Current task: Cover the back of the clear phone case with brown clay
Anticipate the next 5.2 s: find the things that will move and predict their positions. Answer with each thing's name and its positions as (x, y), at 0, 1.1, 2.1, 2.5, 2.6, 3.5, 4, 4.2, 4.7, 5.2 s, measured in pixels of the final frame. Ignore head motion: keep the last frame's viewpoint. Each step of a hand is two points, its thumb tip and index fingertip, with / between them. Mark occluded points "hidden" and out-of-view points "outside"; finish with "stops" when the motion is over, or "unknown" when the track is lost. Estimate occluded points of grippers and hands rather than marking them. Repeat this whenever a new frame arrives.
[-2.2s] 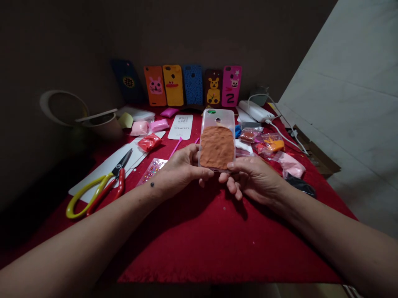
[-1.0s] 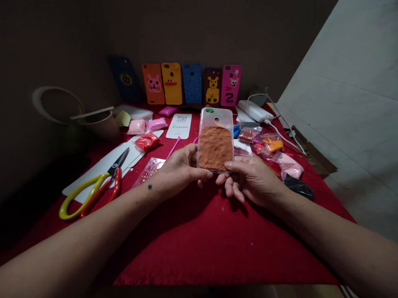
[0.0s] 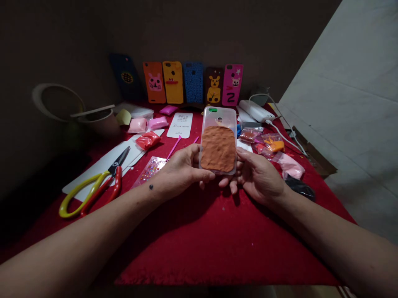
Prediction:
clear phone case with brown clay: (219, 140) (217, 141) (215, 139) (218, 141) (219, 142) (222, 141) (225, 147) stops
left hand: (220, 177)/(215, 156) (218, 176)/(212, 158) (217, 173)/(212, 155) (222, 177)/(218, 157) (223, 177)/(218, 157) (227, 182)/(221, 161) (220, 184)/(217, 164) (219, 183)/(217, 161) (221, 171)/(214, 166) (216, 165)/(217, 164)
right hand: (232, 150)/(222, 160) (224, 170)/(221, 170) (228, 164)/(226, 168) (223, 168)/(220, 170) (222, 169)/(219, 170) (223, 164)/(221, 172) (244, 136)/(245, 141) (240, 139)/(236, 137) (238, 141)/(234, 143) (238, 142)/(231, 142)

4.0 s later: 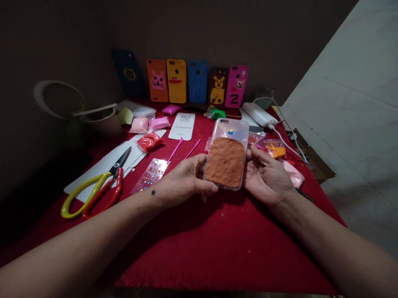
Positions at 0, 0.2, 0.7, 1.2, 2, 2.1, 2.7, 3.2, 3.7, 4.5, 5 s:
left hand: (221, 192)/(219, 170) (220, 191)/(219, 168) (223, 178)/(215, 172) (218, 172)/(219, 171) (211, 171)/(208, 172) (211, 173)/(206, 174) (210, 169)/(208, 174) (208, 169)/(206, 176) (207, 171)/(203, 180) (209, 176)/(207, 179) (213, 181)/(213, 182)
right hand: (247, 144)/(248, 149) (242, 146)/(239, 144) (240, 149)/(236, 150) (241, 149)/(233, 149) (241, 149)/(234, 148) (240, 149)/(234, 149) (241, 150)/(233, 149) (240, 150)/(231, 149) (241, 150)/(233, 150) (240, 151)/(232, 151) (238, 152)/(230, 153)

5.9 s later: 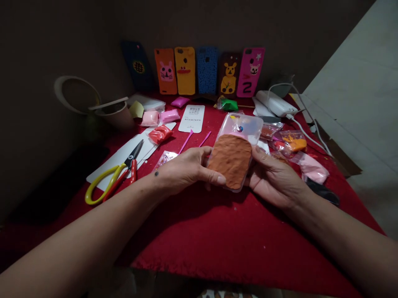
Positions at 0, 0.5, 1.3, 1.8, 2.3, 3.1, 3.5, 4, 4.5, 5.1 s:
left hand: (231, 183)/(228, 163) (228, 173)/(222, 162) (221, 165)/(216, 153) (220, 159)/(218, 149) (216, 147)/(214, 152) (219, 156)/(217, 154) (219, 149)/(215, 155) (219, 155)/(219, 152) (219, 164)/(221, 155) (217, 162)/(219, 161)

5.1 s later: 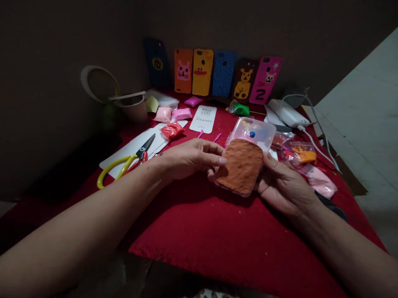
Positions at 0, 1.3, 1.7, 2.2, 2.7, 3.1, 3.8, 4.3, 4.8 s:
clear phone case with brown clay: (244, 156) (248, 154) (249, 154) (249, 154) (249, 154) (247, 155) (232, 162) stops
left hand: (229, 163)/(229, 162) (226, 174)/(223, 171) (228, 170)/(226, 169) (226, 173)/(225, 169) (234, 172)/(225, 173) (235, 163)/(228, 170) (217, 130)/(225, 138) (216, 132)/(231, 138) (217, 133)/(233, 140)
right hand: (260, 153)/(253, 152) (265, 150)/(259, 151) (266, 150)/(260, 152) (266, 150)/(261, 152) (267, 150)/(258, 154) (263, 151)/(254, 152) (255, 163)/(239, 166) (237, 188)/(233, 172) (238, 185)/(232, 174)

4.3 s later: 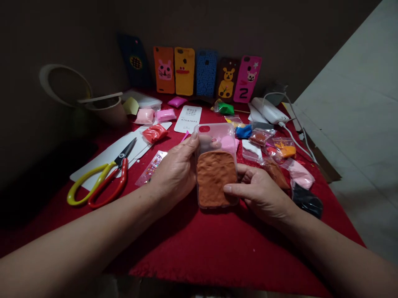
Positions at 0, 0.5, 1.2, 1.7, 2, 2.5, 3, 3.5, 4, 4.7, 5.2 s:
clear phone case with brown clay: (217, 165) (218, 166) (220, 168) (220, 169) (221, 170) (223, 173) (223, 171) (224, 172) (227, 176) stops
left hand: (199, 134)/(213, 139) (200, 135)/(215, 142) (204, 134)/(218, 145) (205, 136)/(219, 146) (206, 136)/(220, 146) (210, 140)/(224, 149) (206, 139)/(219, 148) (207, 140)/(219, 150) (211, 143)/(225, 153) (214, 145)/(231, 153) (212, 143)/(228, 151)
right hand: (222, 190)/(218, 173) (222, 187)/(217, 176) (224, 182)/(221, 181) (224, 179)/(224, 182) (227, 178)/(222, 174) (228, 175)/(224, 172) (232, 172)/(223, 169) (220, 188)/(217, 182) (221, 185)/(217, 177) (224, 181)/(219, 177) (231, 169)/(220, 172)

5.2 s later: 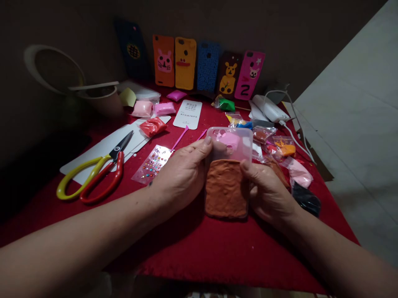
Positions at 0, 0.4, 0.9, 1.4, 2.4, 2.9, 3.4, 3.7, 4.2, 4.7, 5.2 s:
clear phone case with brown clay: (228, 172) (226, 168) (228, 166) (226, 162) (224, 157) (224, 157) (226, 161) (226, 160) (228, 161) stops
left hand: (214, 138)/(230, 146) (234, 168)/(228, 167) (237, 175)/(233, 166) (233, 172)/(230, 161) (231, 162)/(229, 155) (231, 159)/(229, 156) (237, 168)/(232, 158) (233, 169)/(230, 160) (234, 165)/(231, 161) (233, 159)/(234, 160) (234, 160)/(236, 158)
right hand: (232, 166)/(221, 168) (233, 163)/(230, 166) (234, 161)/(226, 161) (227, 178)/(221, 168) (231, 170)/(222, 166) (228, 174)/(224, 171) (231, 165)/(228, 164) (232, 167)/(226, 163) (229, 172)/(225, 164) (229, 172)/(226, 166) (235, 162)/(229, 157)

